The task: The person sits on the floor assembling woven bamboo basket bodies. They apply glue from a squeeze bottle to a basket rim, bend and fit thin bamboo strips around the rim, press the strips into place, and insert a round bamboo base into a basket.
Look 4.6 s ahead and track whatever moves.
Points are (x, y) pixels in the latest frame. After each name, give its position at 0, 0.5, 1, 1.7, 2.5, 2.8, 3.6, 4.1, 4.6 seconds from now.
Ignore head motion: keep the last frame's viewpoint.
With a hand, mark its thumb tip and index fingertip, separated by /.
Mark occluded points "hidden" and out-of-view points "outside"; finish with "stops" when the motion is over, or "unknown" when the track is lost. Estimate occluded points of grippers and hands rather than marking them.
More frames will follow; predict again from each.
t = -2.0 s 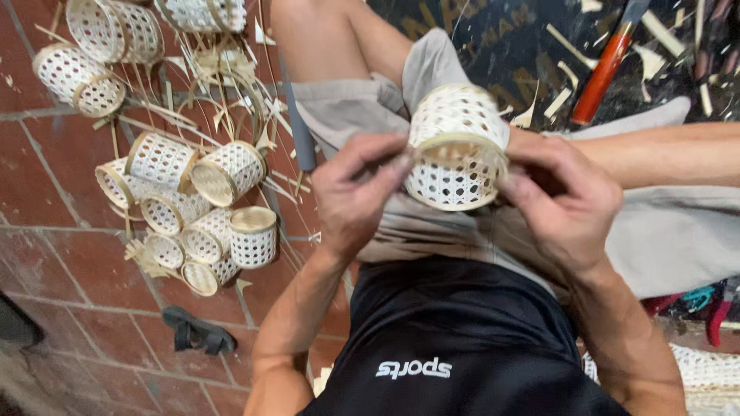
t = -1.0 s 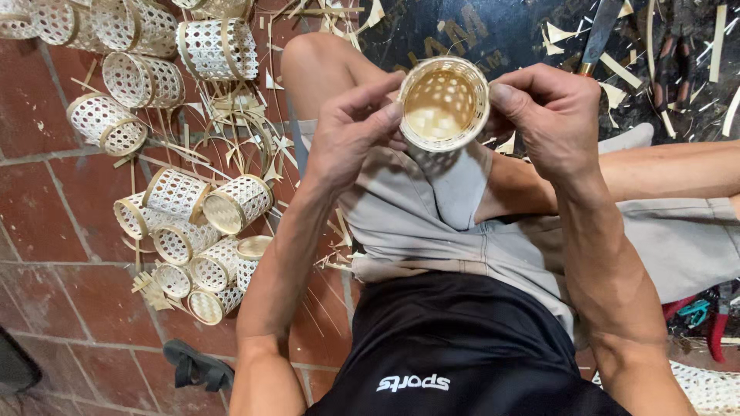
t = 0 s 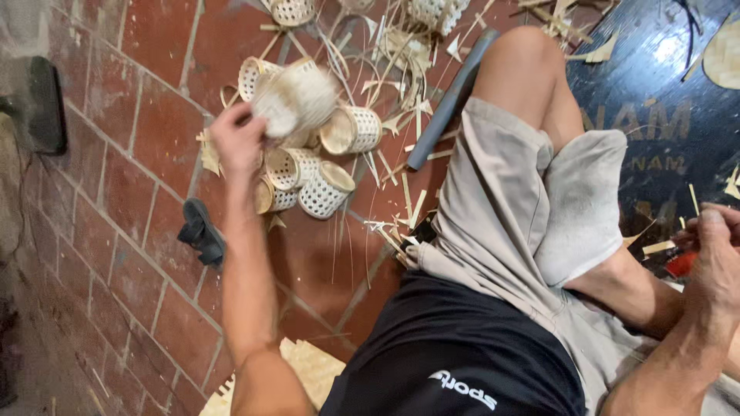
woven bamboo basket with base: (295, 98) (271, 151) stops
open-ended woven bamboo basket body: (437, 12) (437, 12) (432, 9) (657, 142) (679, 198) (702, 192) (696, 196) (698, 198) (706, 209)
knife with orange-red handle: (682, 263) (682, 263) outside outside stops
left hand: (270, 121)/(269, 107) (329, 77)/(322, 65) outside (606, 77)/(626, 62) (668, 184)/(687, 156) (675, 166)/(673, 159) (668, 167)/(668, 165) (682, 174)/(672, 157) (689, 175)/(679, 162)
right hand: (709, 216)/(701, 214) (725, 240)/(717, 239) (676, 247)/(731, 244) (728, 246)/(727, 232) outside outside/(731, 201) (729, 202)/(733, 201) outside outside

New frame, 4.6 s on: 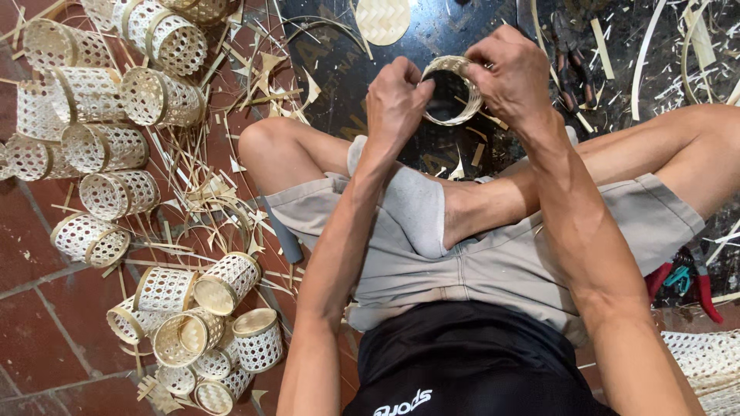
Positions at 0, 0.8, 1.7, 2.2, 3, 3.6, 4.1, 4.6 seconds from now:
open-ended woven bamboo basket body: (451, 90) (453, 92) (451, 89) (449, 96) (448, 108) (438, 103) (431, 100) (430, 97)
left hand: (423, 81)/(412, 80) (427, 87)/(431, 71) (434, 71)/(431, 55) (442, 63)/(450, 58) (433, 77)/(448, 73) (427, 71)/(437, 57) (422, 58)/(439, 61) (408, 82)/(403, 65)
right hand: (468, 66)/(470, 60) (492, 80)/(491, 72) (479, 66)/(481, 62) (473, 68)/(479, 66) (471, 82)/(481, 86) (456, 67)/(460, 64) (448, 58)/(452, 66) (437, 81)/(452, 61)

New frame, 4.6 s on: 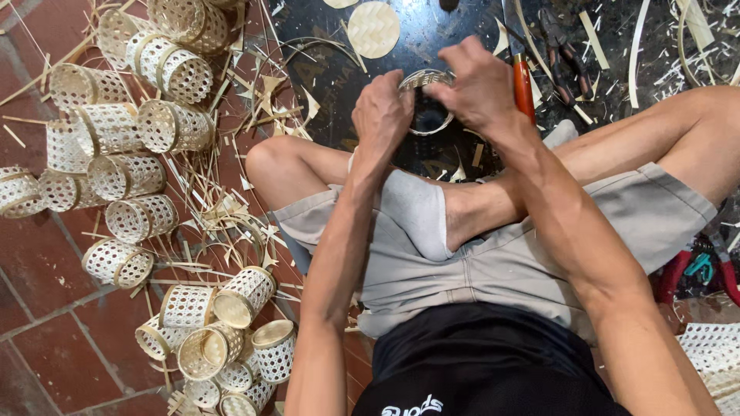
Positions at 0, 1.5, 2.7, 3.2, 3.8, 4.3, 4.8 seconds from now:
left hand: (405, 89)/(399, 73) (413, 61)/(410, 70) (416, 66)/(413, 71) (410, 75)/(409, 78) (401, 108)/(392, 97) (404, 113)/(397, 108) (402, 118)/(403, 100)
right hand: (432, 85)/(445, 65) (428, 55)/(431, 52) (422, 67)/(432, 66) (423, 71)/(426, 67) (474, 85)/(476, 85) (456, 106)/(463, 103) (452, 118)/(460, 107)

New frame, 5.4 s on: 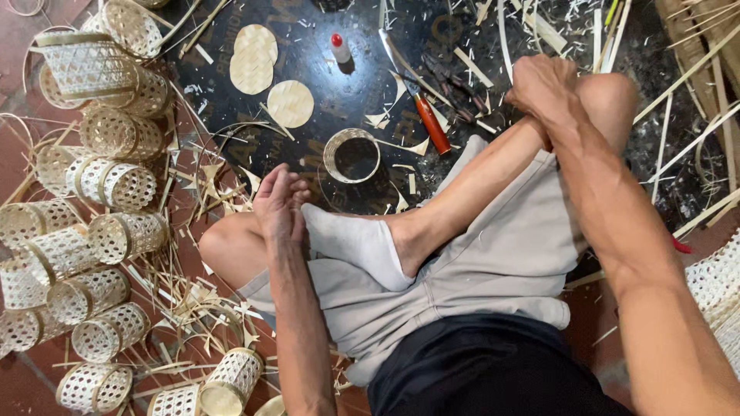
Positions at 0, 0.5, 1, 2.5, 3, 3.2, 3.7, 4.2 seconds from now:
dark-handled cutting pliers: (458, 90) (458, 90) hidden (395, 192) (397, 221) (393, 219) (441, 159) (443, 178)
thin bamboo strip: hidden hidden outside (348, 186) (348, 215) (343, 216) hidden hidden
left hand: (284, 174)/(286, 168) (278, 175)/(281, 167) (284, 165)/(286, 157) (346, 193)/(349, 183) (347, 220)/(347, 215) (338, 219)/(342, 215) unknown
right hand: (509, 95)/(529, 83) (490, 42)/(504, 41) (426, 5)/(425, 13) (421, 209)/(411, 200) (427, 254)/(424, 255) (418, 245)/(403, 239) (452, 174)/(440, 164) (446, 198)/(434, 187)

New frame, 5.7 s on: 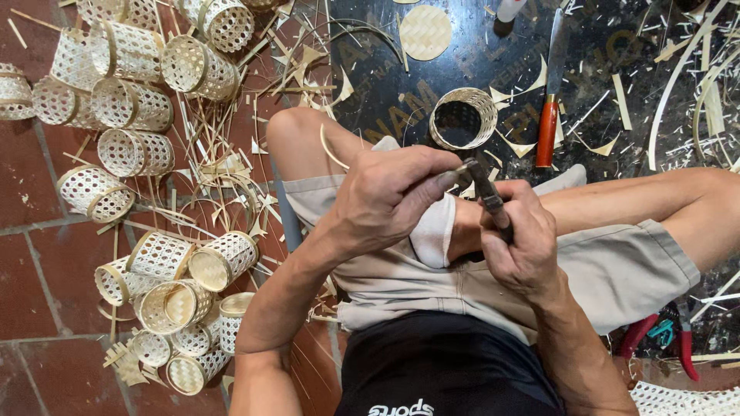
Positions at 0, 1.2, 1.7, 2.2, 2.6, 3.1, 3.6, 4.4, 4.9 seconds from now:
open-ended woven bamboo basket body: (464, 118) (464, 118) (464, 118) (464, 118) (464, 118) (464, 118) (464, 118) (472, 139) (474, 136)
dark-handled cutting pliers: (489, 196) (602, 92) (620, 92) stops
thin bamboo strip: (335, 156) (384, 125) (416, 155) (636, 157) (665, 167) (598, 179) (525, 173) (487, 111) (486, 110)
left hand: (450, 180)/(456, 165) (339, 124)/(353, 116) (270, 121)/(294, 125) (489, 128)/(461, 124) (452, 147)/(446, 146) (440, 134)/(456, 116) (432, 186)/(444, 181) (450, 182)/(462, 167) (452, 182)/(461, 167)
right hand: (491, 224)/(493, 222) (591, 107)/(595, 94) (557, 135)/(543, 118) outside/(731, 186) outside/(738, 217) (721, 198)/(698, 191) (644, 194)/(618, 188) (491, 175)/(494, 166) (474, 161)/(486, 165)

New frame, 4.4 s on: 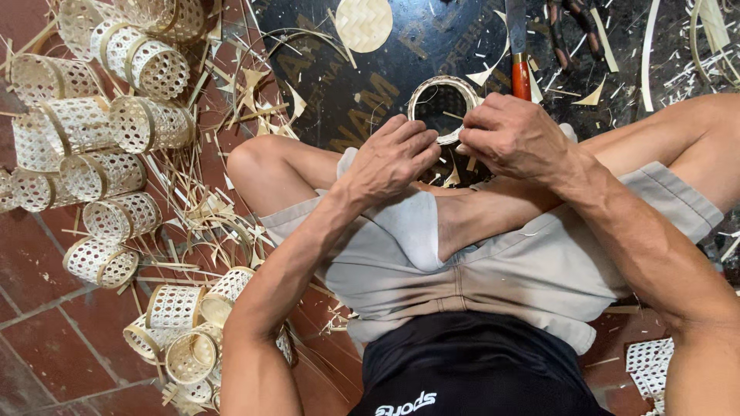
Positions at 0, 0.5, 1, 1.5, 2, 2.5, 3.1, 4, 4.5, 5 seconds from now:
open-ended woven bamboo basket body: (443, 110) (445, 104) (448, 108) (450, 107) (447, 105) (449, 118) (398, 198) (393, 183) (387, 176) (384, 173)
thin bamboo strip: (445, 80) (445, 78) (445, 82) (446, 79) (446, 79) (448, 87) (387, 167) (398, 200) (393, 187) (400, 194)
left hand: (425, 166)/(433, 147) (428, 165)/(433, 147) (432, 163)/(433, 151) (436, 159)/(434, 148) (443, 140)/(444, 133) (433, 163)/(444, 145) (396, 247)/(400, 229) (384, 213)/(383, 200) (375, 200)/(373, 185) (378, 205)/(377, 191)
right hand: (466, 149)/(467, 138) (448, 136)/(461, 136) (456, 134)/(468, 129) (471, 131)/(472, 132) (479, 135)/(469, 130) (480, 147)/(476, 144) (428, 208)/(422, 193) (401, 151)/(408, 130) (389, 138)/(393, 124) (393, 114)/(390, 105)

